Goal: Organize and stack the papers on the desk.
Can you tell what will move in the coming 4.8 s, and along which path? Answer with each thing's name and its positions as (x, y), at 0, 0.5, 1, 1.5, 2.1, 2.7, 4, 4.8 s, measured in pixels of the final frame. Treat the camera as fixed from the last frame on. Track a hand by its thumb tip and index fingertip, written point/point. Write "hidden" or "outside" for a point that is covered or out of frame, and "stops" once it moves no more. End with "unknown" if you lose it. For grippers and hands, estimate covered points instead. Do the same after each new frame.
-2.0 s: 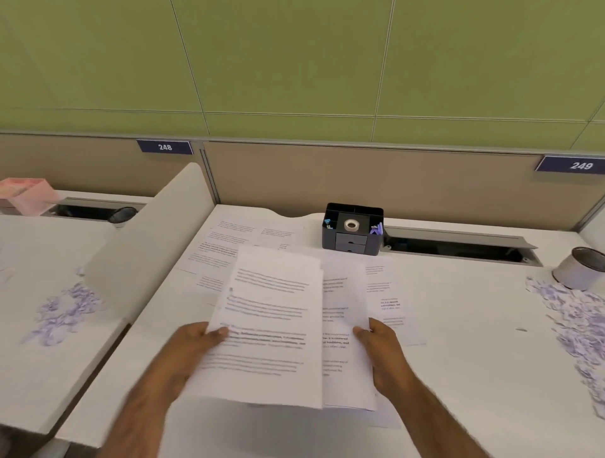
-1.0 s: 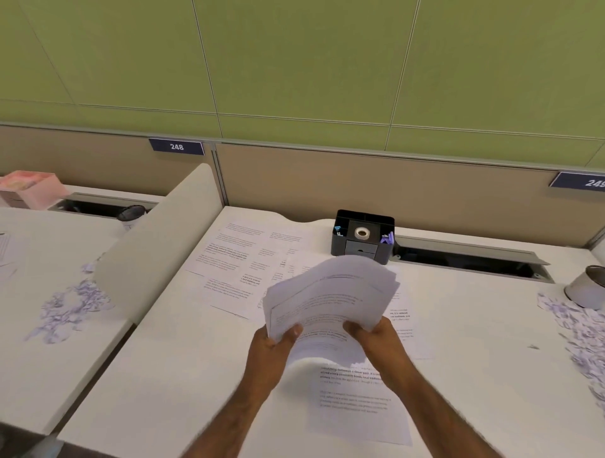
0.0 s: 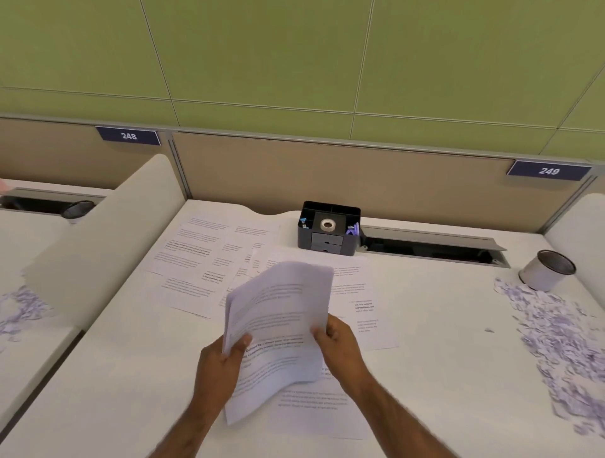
stack of printed papers: (276, 335) (222, 330) (233, 338) (234, 332) (242, 322) (243, 324) (239, 341) (301, 332)
printed paper sheet: (317, 392) (319, 379) (321, 373) (334, 338) (345, 318) (346, 317) (363, 317) (310, 335)
printed paper sheet: (357, 300) (357, 300) (357, 300) (357, 300) (361, 259) (364, 260) (372, 267) hidden
left hand: (248, 337)/(248, 339) (203, 333)/(201, 325) (213, 336)/(211, 334) (214, 330)/(212, 329) (224, 320)/(224, 320) (222, 323)/(221, 319) (216, 336)/(217, 333) (257, 310)/(262, 307)
right hand: (317, 329)/(308, 327) (329, 356)/(357, 346) (337, 360)/(362, 344) (357, 322)/(361, 322) (358, 314)/(371, 310) (364, 317)/(372, 312) (394, 322)/(395, 324) (344, 295)/(341, 310)

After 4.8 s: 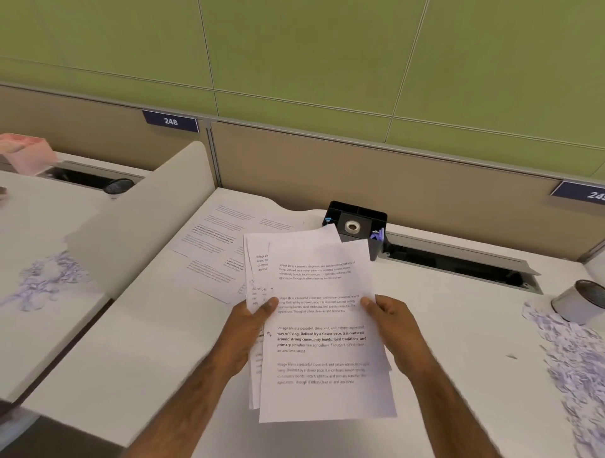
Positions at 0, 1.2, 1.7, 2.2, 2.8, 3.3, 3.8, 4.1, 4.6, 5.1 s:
stack of printed papers: (317, 329) (328, 327) (328, 329) (331, 332) (335, 334) (292, 322) (268, 293) (271, 295) (271, 290) (278, 294)
printed paper sheet: (214, 232) (214, 232) (214, 232) (214, 232) (214, 232) (214, 232) (214, 232) (216, 230) (224, 232) (231, 249)
printed paper sheet: (219, 274) (219, 274) (219, 274) (219, 274) (219, 274) (219, 274) (219, 274) (225, 269) (228, 273) (224, 291)
left hand: (276, 301)/(281, 299) (300, 318)/(295, 307) (302, 325)/(302, 315) (308, 337)/(303, 318) (316, 343)/(314, 329) (266, 294)/(270, 296) (220, 261)/(206, 249) (226, 266)/(203, 244) (221, 262)/(210, 252) (209, 270)/(184, 260)
right hand: (364, 298)/(358, 312) (366, 348)/(360, 315) (370, 347)/(361, 317) (371, 351)/(376, 313) (378, 347)/(369, 332) (334, 332)/(331, 332) (299, 301)/(296, 299) (299, 303)/(295, 303) (296, 302)/(293, 300) (303, 307)/(299, 304)

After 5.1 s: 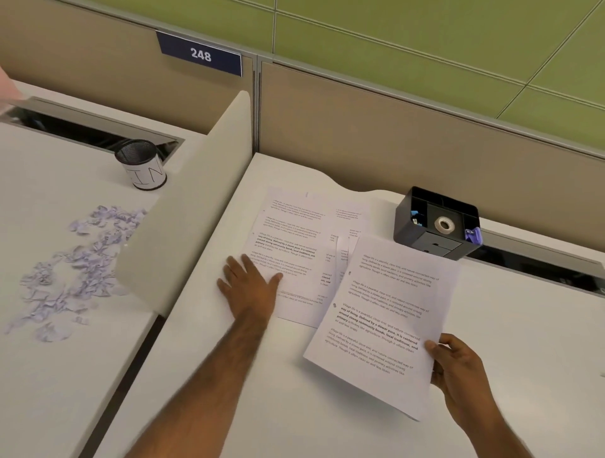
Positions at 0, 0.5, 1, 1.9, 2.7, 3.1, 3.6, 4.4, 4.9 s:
stack of printed papers: (386, 321) (380, 319) (381, 321) (383, 323) (392, 332) (393, 333) (396, 334) (390, 316) (356, 323)
printed paper sheet: (288, 241) (291, 244) (289, 244) (292, 242) (274, 218) (251, 236) (221, 219) (322, 273) (344, 301)
printed paper sheet: (301, 304) (302, 307) (302, 305) (288, 298) (273, 289) (247, 317) (222, 316) (316, 369) (336, 419)
printed paper sheet: (350, 222) (350, 222) (350, 222) (350, 222) (333, 222) (312, 255) (304, 249) stops
left hand: (278, 277)/(242, 261) (284, 280)/(250, 247) (288, 277)/(245, 246) (270, 235)/(265, 250) (237, 232)/(237, 228) (217, 250)/(214, 250) (175, 237)/(170, 232) (282, 290)/(286, 289) (320, 297)/(329, 306)
right hand: (428, 346)/(421, 340) (422, 342)/(415, 335) (424, 345)/(418, 338) (427, 350)/(420, 343) (436, 356)/(430, 349) (437, 358)/(431, 354) (444, 361)/(437, 356) (423, 333)/(417, 328) (416, 336)/(414, 329)

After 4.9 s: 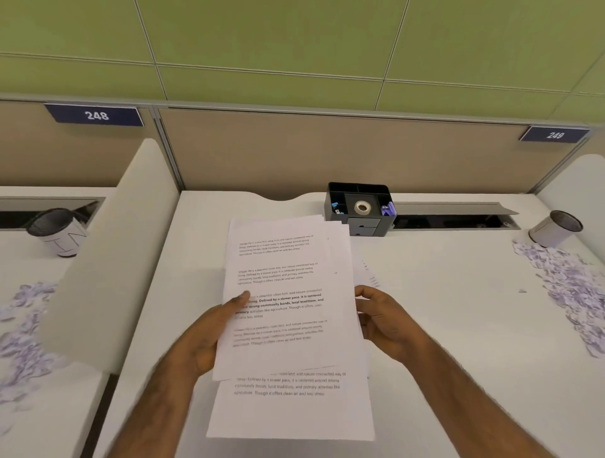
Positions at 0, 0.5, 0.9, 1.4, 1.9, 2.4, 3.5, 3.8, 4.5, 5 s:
stack of printed papers: (291, 312) (369, 291) (415, 301) (422, 304) (421, 323) (422, 324) (401, 331) (389, 321) (389, 313) (393, 319)
printed paper sheet: (249, 265) (249, 265) (249, 265) (249, 265) (249, 265) (249, 265) (249, 265) (249, 265) (254, 265) (218, 286)
left hand: (253, 299)/(267, 305) (349, 320)/(348, 312) (386, 332)/(387, 312) (407, 332)/(385, 311) (420, 338)/(371, 302) (405, 333)/(385, 317) (372, 316)/(368, 317) (279, 303)/(270, 307) (251, 295)/(230, 292) (194, 337)/(189, 335)
right hand: (344, 305)/(341, 300) (408, 305)/(399, 288) (448, 316)/(441, 302) (454, 320)/(442, 296) (453, 324)/(448, 289) (460, 321)/(456, 296) (437, 336)/(430, 331) (429, 326)/(421, 320) (426, 318)/(419, 310) (433, 328)/(426, 321)

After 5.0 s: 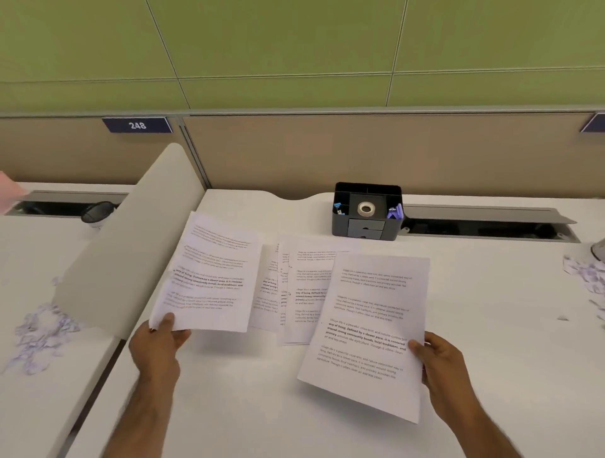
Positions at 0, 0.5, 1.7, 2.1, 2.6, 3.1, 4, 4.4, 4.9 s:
stack of printed papers: (369, 329) (353, 348) (362, 342) (281, 340) (205, 346) (222, 335) (239, 340) (270, 355) (265, 361)
printed paper sheet: (210, 276) (332, 358) hidden hidden hidden hidden hidden hidden hidden
printed paper sheet: (314, 283) (314, 283) (314, 283) (314, 283) (314, 283) (318, 282) (339, 288) (314, 307) (283, 324)
left hand: (173, 317)/(172, 316) (274, 385)/(275, 386) (332, 356)/(329, 341) (256, 334)/(257, 328) (185, 343)/(185, 331) (204, 328)/(203, 317) (219, 330)/(220, 322) (237, 324)/(254, 330) (239, 338)/(245, 328)
right hand: (411, 345)/(405, 336) (389, 356)/(381, 348) (403, 362)/(389, 337) (384, 328)/(377, 322) (352, 314)/(378, 308) (343, 318)/(373, 312) (391, 329)/(391, 323) (374, 333)/(368, 332) (339, 346)/(335, 345)

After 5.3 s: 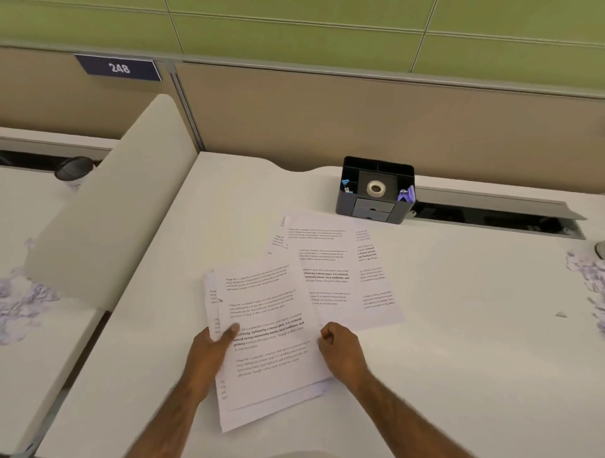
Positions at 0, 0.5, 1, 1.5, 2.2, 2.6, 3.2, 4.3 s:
stack of printed papers: (270, 340) (216, 330) (208, 334) (281, 281) (311, 283) (306, 280) (287, 327) (349, 371)
few overlapping printed sheets: (333, 269) (333, 269) (314, 265) (326, 266) (336, 241) (351, 240) (330, 268) hidden
left hand: (234, 323)/(238, 323) (185, 326)/(192, 319) (177, 330)/(182, 323) (252, 276)/(256, 271) (285, 277)/(269, 269) (281, 265)/(273, 266) (250, 302)/(241, 293) (321, 359)/(322, 359)
right hand: (325, 341)/(326, 345) (346, 289)/(386, 285) (340, 287)/(367, 276) (366, 277)/(380, 285) (356, 295)/(370, 287) (362, 271)/(371, 278) (348, 313)/(346, 314) (381, 360)/(375, 356)

